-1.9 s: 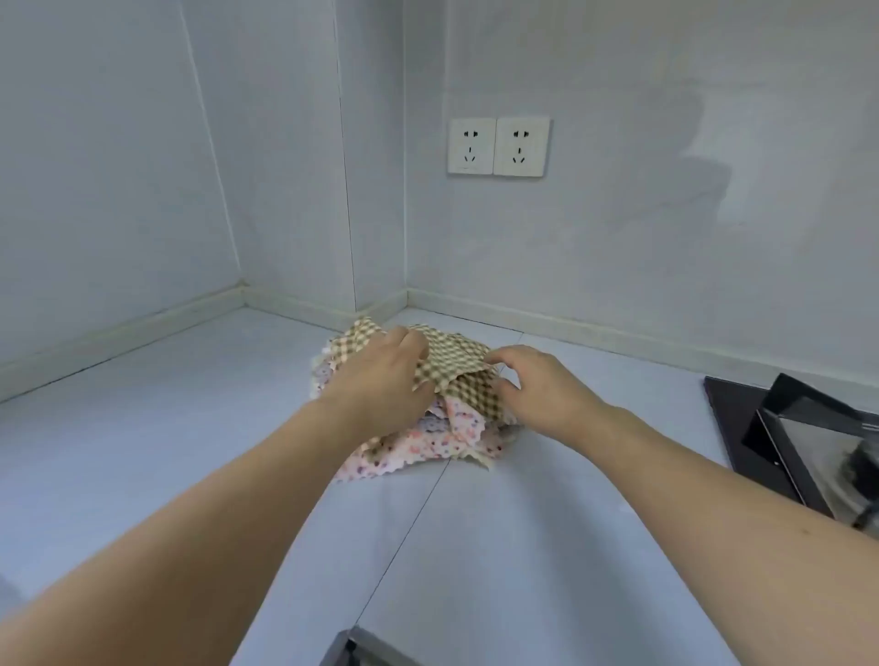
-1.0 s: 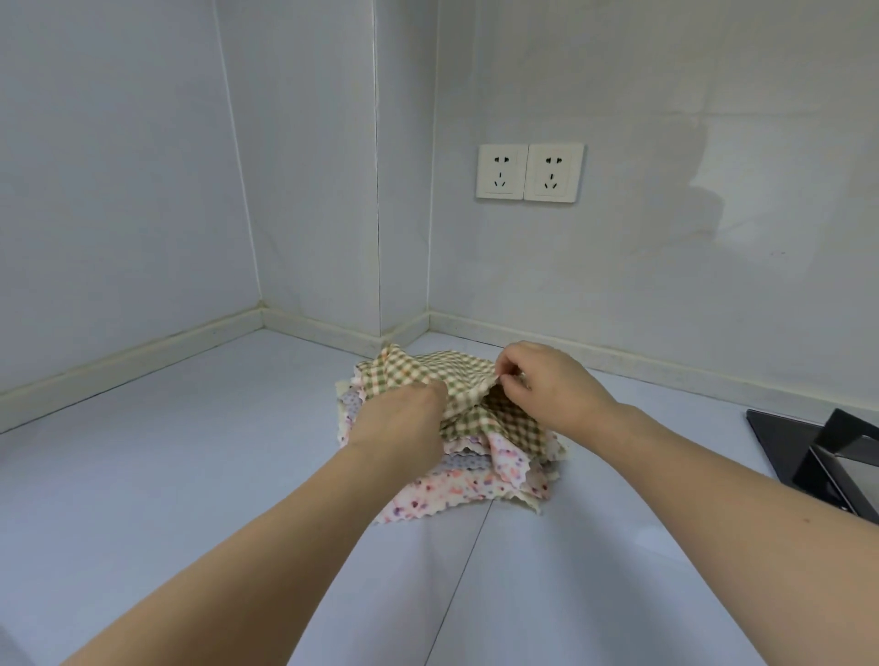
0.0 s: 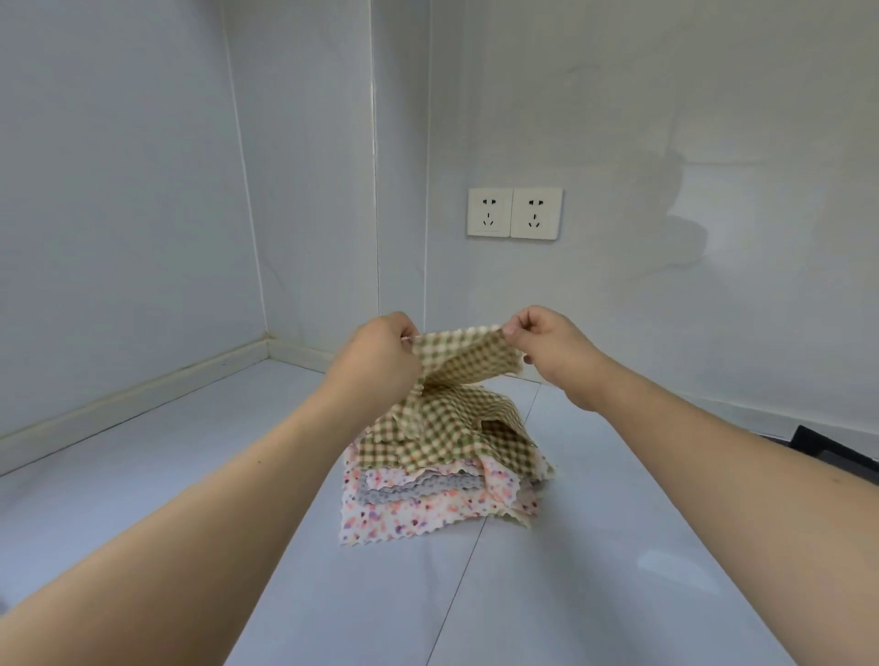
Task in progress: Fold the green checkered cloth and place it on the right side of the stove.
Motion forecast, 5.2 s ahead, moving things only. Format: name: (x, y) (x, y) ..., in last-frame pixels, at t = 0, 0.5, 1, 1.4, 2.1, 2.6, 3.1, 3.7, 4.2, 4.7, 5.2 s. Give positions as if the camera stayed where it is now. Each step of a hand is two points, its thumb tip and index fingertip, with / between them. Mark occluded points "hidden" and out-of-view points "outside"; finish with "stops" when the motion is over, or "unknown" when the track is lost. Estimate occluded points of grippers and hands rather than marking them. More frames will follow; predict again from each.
green checkered cloth: (456, 358) (565, 472) (688, 577) (639, 572) (669, 633) (655, 616) (662, 604) (762, 659) outside (655, 650) (622, 611)
left hand: (398, 341)/(416, 348) (463, 314)/(477, 339) (531, 393)/(549, 400) (536, 471)/(547, 470) (554, 651)/(562, 654) (541, 580)/(545, 578) (551, 544)/(557, 555) (575, 552)/(571, 582) (606, 624)/(604, 661) (558, 574)/(523, 609) (535, 552)/(510, 569)
right hand: (504, 327)/(505, 337) (701, 343)/(670, 340) (821, 419)/(784, 421) (750, 509)/(717, 500) outside/(765, 662) outside/(747, 624) (785, 645)/(782, 649) outside outside (773, 566)/(759, 558) (717, 532)/(716, 531)

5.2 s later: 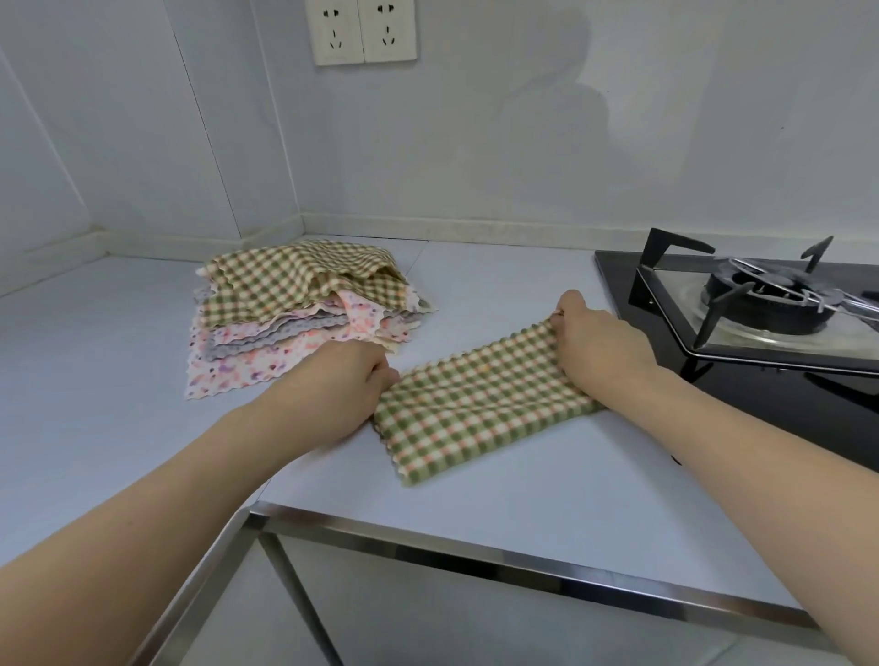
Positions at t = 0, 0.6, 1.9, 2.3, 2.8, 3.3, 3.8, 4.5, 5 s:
green checkered cloth: (483, 401) (495, 396) (481, 405) (468, 444) (480, 429) (506, 396) (507, 401) (490, 380) (513, 410)
left hand: (394, 363)/(373, 386) (428, 355)/(426, 359) (427, 399)/(441, 366) (362, 557)/(402, 445) (431, 381)/(404, 398) (476, 345)/(460, 353) (461, 385)/(456, 362) (545, 443)/(511, 401) (458, 395)/(447, 394)
right hand: (569, 321)/(569, 320) (571, 318)/(570, 322) (521, 346)/(517, 306) (457, 579)/(465, 531) (527, 395)/(550, 431) (544, 357)/(577, 385) (539, 357)/(571, 380) (535, 377)/(573, 390) (546, 383)/(565, 382)

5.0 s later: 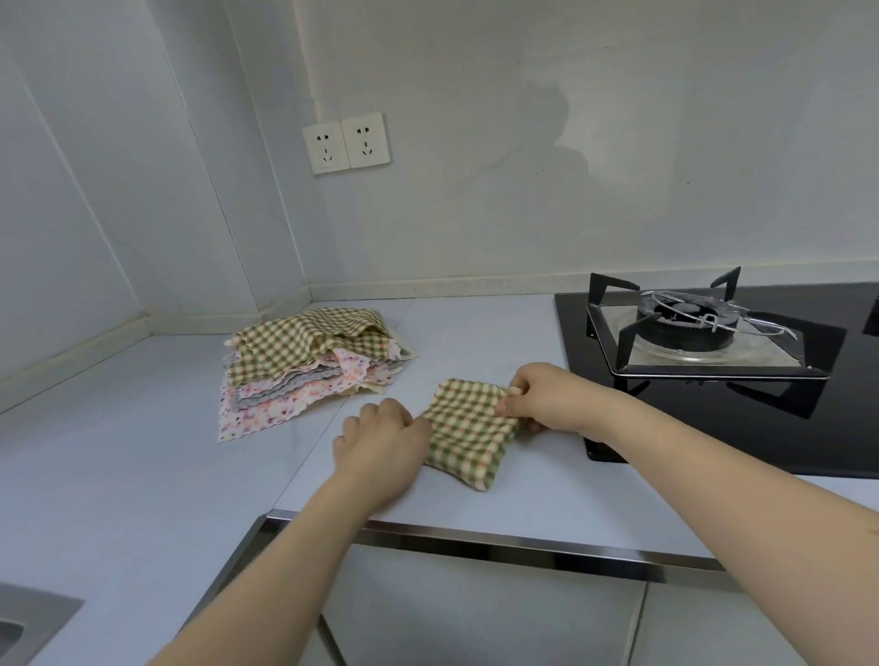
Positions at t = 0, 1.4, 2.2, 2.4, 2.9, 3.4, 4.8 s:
green checkered cloth: (467, 430) (433, 380) (411, 380) (427, 381) (464, 403) (464, 403) outside
left hand: (421, 420)/(416, 421) (447, 326)/(447, 330) (400, 298)/(394, 314) (402, 298)/(398, 299) (434, 334)/(439, 377) (423, 347)/(422, 382) (827, 116)/(825, 154)
right hand: (492, 406)/(508, 405) (481, 354)/(547, 345) (473, 288)/(471, 308) (485, 288)/(486, 325) (515, 322)/(512, 335) (519, 325)/(512, 348) outside

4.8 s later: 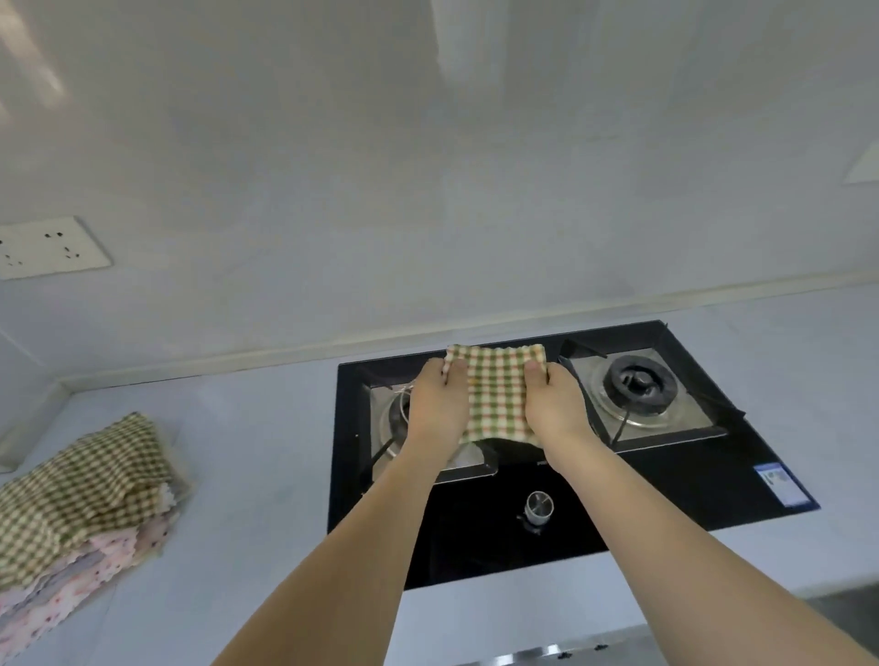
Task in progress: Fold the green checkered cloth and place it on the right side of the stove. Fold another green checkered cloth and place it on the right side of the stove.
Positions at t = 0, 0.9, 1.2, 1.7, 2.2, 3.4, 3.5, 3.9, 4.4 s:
green checkered cloth: (496, 393) (746, 310) (731, 312) (731, 307) (773, 289) hidden hidden hidden hidden
left hand: (457, 358)/(461, 378) (697, 309)/(704, 311) (691, 314)/(697, 317) (686, 308)/(694, 310) (677, 303)/(653, 297) (186, 446)/(177, 418) (139, 467)/(138, 442) (50, 514)/(60, 524) (88, 508)/(97, 512)
right hand: (534, 358)/(522, 376) (762, 310)/(775, 302) (745, 314)/(738, 308) (739, 311)/(734, 303) (705, 294)/(698, 268) (257, 407)/(245, 375) (223, 413)/(211, 385) (127, 467)/(114, 455) (135, 487)/(124, 487)

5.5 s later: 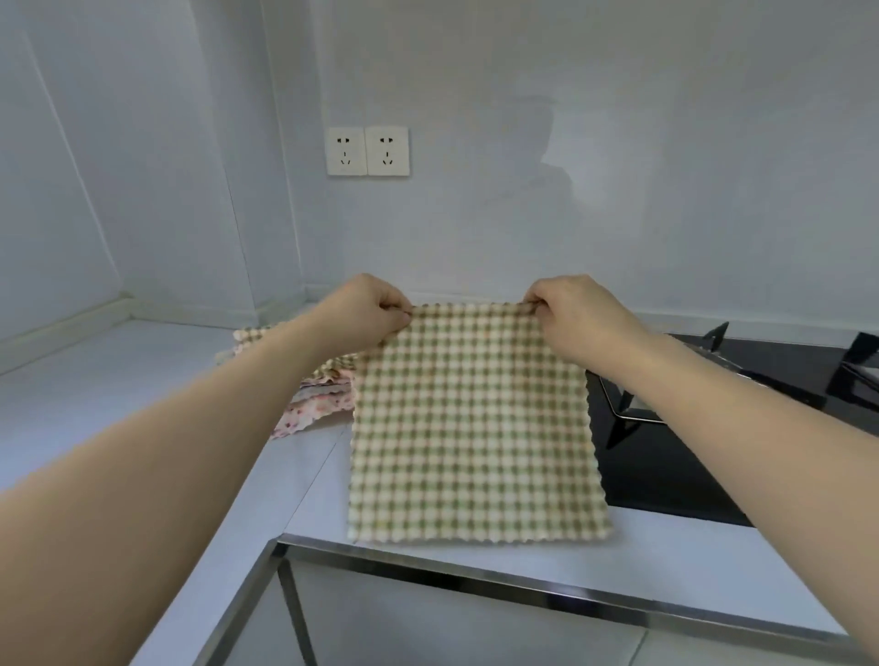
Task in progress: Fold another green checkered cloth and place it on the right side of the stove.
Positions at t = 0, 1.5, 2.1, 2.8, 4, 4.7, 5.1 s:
green checkered cloth: (475, 423) (466, 447) (463, 448) (474, 441) (472, 450) (455, 452) (452, 454)
left hand: (406, 314)/(411, 323) (383, 440)/(394, 444) (385, 455)/(386, 455) (389, 425)/(388, 410) (454, 437)/(459, 427) (447, 474)/(429, 424) (402, 478)/(398, 436)
right hand: (549, 302)/(524, 307) (551, 454)/(544, 449) (548, 460)/(551, 454) (578, 426)/(567, 424) (531, 401)/(517, 399) (480, 421)/(496, 395) (500, 411)/(516, 390)

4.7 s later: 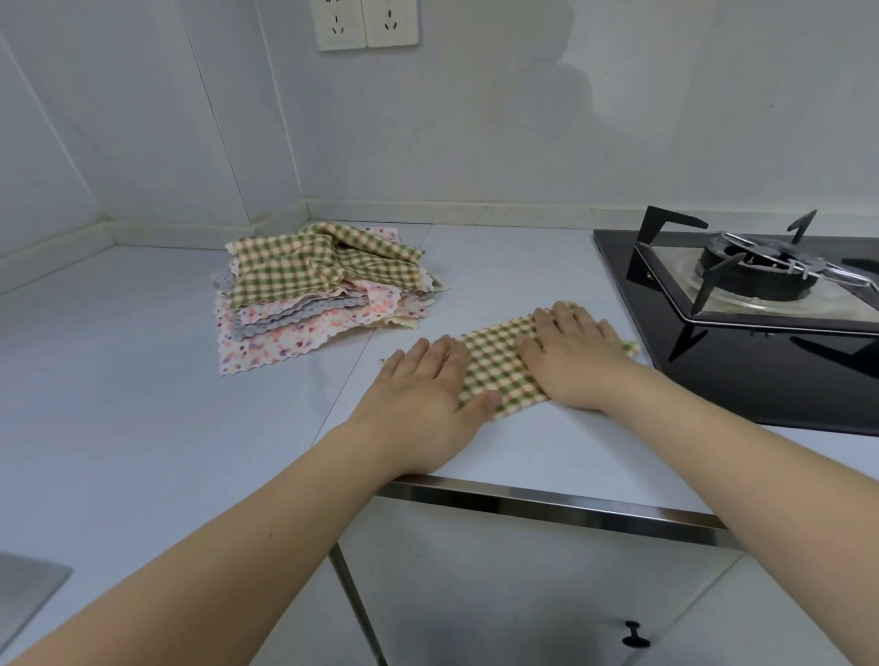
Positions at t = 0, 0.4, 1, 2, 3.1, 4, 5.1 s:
green checkered cloth: (496, 368) (492, 370) (473, 402) (499, 362) (501, 344) (513, 363) (542, 318)
left hand: (492, 389)/(464, 337) (439, 395)/(429, 351) (387, 479)/(397, 433) (488, 312)/(460, 332) (532, 381)/(505, 352) (527, 383)/(493, 378) (500, 272)/(499, 298)
right hand: (522, 333)/(538, 305) (546, 321)/(561, 299) (426, 478)/(466, 486) (546, 326)/(560, 349) (544, 328)/(564, 353) (548, 332)/(565, 337) (596, 272)/(571, 277)

